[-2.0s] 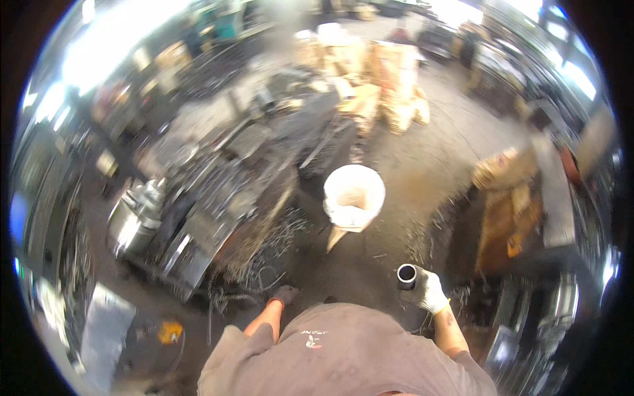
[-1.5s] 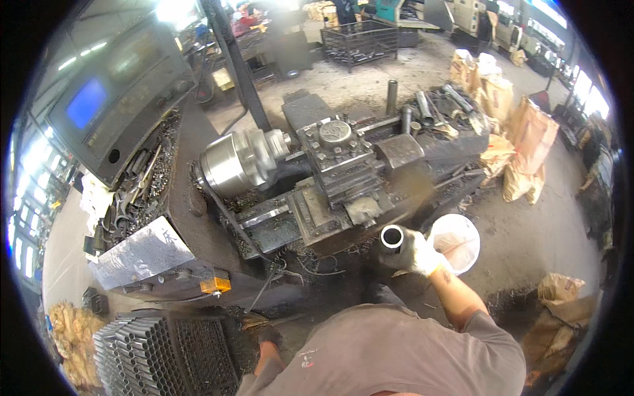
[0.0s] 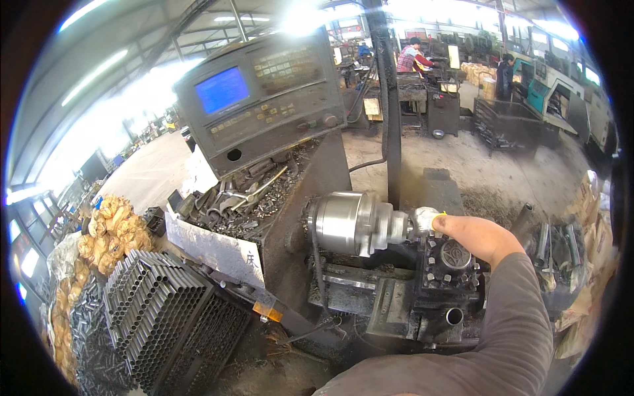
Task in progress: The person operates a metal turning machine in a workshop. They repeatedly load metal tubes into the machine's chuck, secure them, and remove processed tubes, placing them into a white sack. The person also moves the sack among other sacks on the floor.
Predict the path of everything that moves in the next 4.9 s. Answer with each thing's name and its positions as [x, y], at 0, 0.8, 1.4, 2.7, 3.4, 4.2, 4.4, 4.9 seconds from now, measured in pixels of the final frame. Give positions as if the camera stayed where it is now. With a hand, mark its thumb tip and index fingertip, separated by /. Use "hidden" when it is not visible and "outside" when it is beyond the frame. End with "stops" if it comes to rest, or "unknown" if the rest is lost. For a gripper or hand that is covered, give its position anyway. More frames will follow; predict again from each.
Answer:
short steel tube: [442, 323] [442, 323] [442, 323] [434, 227] [421, 234] [410, 227] stops
short steel tube: [409, 229] [490, 206] [488, 382] hidden hidden hidden hidden hidden
left hand: [319, 363]/[316, 360] [322, 364]/[322, 359] [326, 352]/[330, 347] [313, 367]/[311, 364] [247, 323]/[258, 324] [255, 323]/[256, 324] [267, 300]/[256, 293] [310, 150]/[300, 125]
right hand: [415, 235]/[417, 228] [483, 216]/[489, 197] [505, 369]/[512, 368] [456, 237]/[456, 228] [440, 244]/[442, 243] [451, 221]/[453, 197] [492, 246]/[494, 233] [457, 323]/[455, 310]

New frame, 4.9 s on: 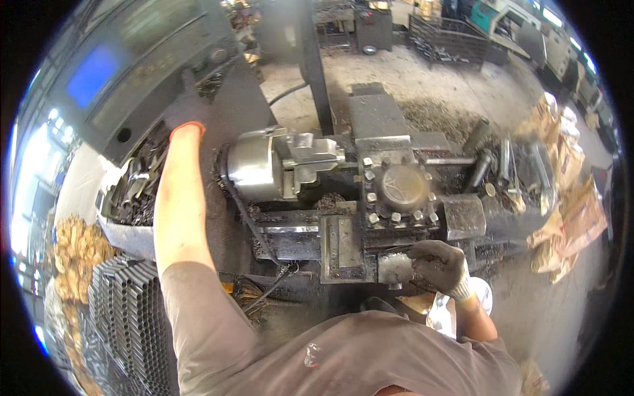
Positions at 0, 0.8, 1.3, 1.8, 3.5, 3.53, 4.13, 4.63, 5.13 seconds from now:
left hand: [205, 96]/[189, 73] outside outside outside outside outside outside outside outside
right hand: [419, 265]/[415, 249] [271, 352]/[266, 345] [174, 363]/[164, 353] [136, 360]/[137, 357] outside outside unknown

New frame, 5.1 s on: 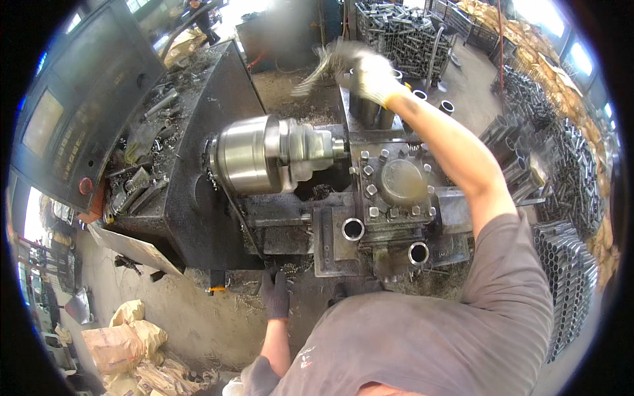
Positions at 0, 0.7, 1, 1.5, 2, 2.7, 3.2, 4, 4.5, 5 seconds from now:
short steel tube: [352, 234] [352, 234] [352, 234] [360, 141] [360, 150] [337, 145] [339, 145] [339, 145] hidden hidden
short steel tube: [340, 148] [380, 144] [388, 150] hidden hidden hidden hidden [440, 298] outside outside
left hand: [282, 276]/[278, 273] [338, 147]/[335, 130] [353, 240]/[339, 214] [317, 190]/[299, 172] [204, 297]/[220, 298] [202, 297]/[213, 303] [173, 281]/[165, 282] [303, 330]/[299, 330] outside [441, 395]/[448, 389]
right hand: [353, 77]/[355, 61] [414, 159]/[407, 157] [405, 136]/[402, 125] [387, 144]/[385, 130] [386, 157]/[381, 149] [342, 156]/[333, 137] [417, 144]/[413, 136] [419, 315]/[411, 310] outside outside

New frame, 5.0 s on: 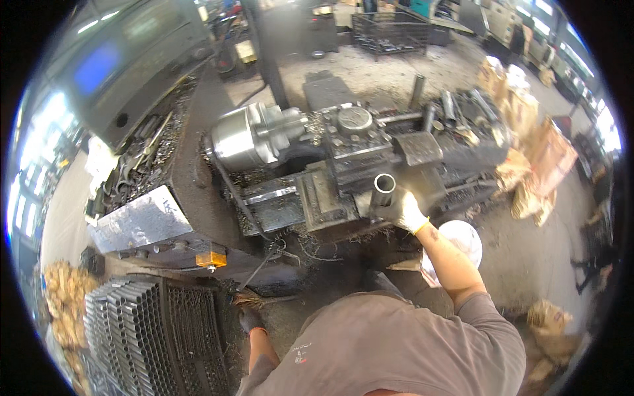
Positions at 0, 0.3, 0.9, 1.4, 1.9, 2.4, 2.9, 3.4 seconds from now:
short steel tube: hidden [304, 122] [304, 122] [304, 122] [304, 122] [304, 122] [304, 122] [320, 120]
tangle of metal shavings: [315, 129] [315, 129] [314, 131] [314, 132] [296, 154] [305, 165] [305, 165] hidden
left hand: [251, 306]/[243, 307] [219, 283]/[211, 285] [270, 297]/[270, 299] [310, 332]/[306, 333] [299, 304]/[298, 300] [284, 281]/[279, 277] [299, 191]/[290, 179] [306, 126]/[300, 115]
right hand: [374, 212]/[380, 203] [388, 201]/[389, 188] [319, 128]/[316, 115] [317, 115]/[311, 119] [316, 111]/[310, 123] [326, 134]/[322, 131] [314, 130]/[317, 132] [330, 130]/[326, 129]

